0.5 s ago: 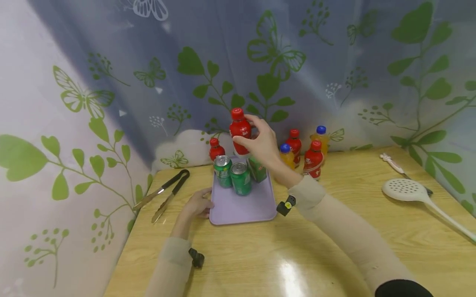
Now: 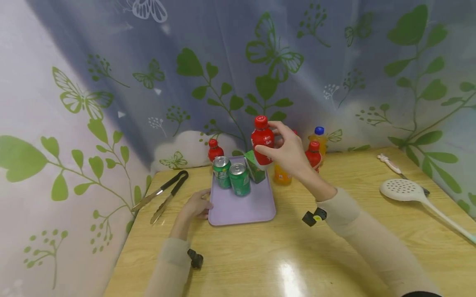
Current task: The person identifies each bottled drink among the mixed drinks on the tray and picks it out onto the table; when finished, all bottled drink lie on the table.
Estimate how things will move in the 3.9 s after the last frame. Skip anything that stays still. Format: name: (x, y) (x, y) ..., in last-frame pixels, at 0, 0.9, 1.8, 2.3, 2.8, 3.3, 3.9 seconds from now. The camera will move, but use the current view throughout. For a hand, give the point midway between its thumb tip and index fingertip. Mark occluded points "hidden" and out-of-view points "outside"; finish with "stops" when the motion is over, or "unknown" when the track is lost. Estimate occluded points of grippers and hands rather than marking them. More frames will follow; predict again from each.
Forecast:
red drink bottle with red cap: (263, 141) (313, 153) (336, 157) (337, 160) (338, 160) (338, 161) (331, 157)
right hand: (259, 135) (308, 144) (331, 148) (333, 150) (334, 152) (335, 152) (317, 132)

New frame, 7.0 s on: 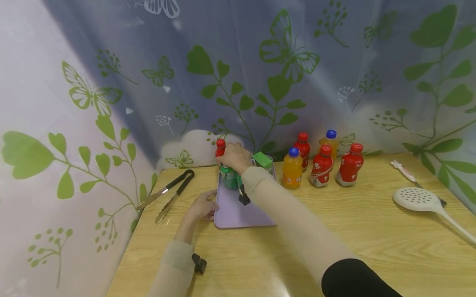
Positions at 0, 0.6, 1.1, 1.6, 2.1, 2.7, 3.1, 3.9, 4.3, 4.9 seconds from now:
red drink bottle with red cap: (220, 152) (218, 149) (218, 137) (220, 133) (224, 129) (233, 132) (241, 135) (278, 142) (307, 153) (326, 170)
right hand: (223, 156) (220, 149) (217, 135) (218, 128) (223, 125) (233, 127) (239, 130) (276, 135) (303, 143) (319, 160)

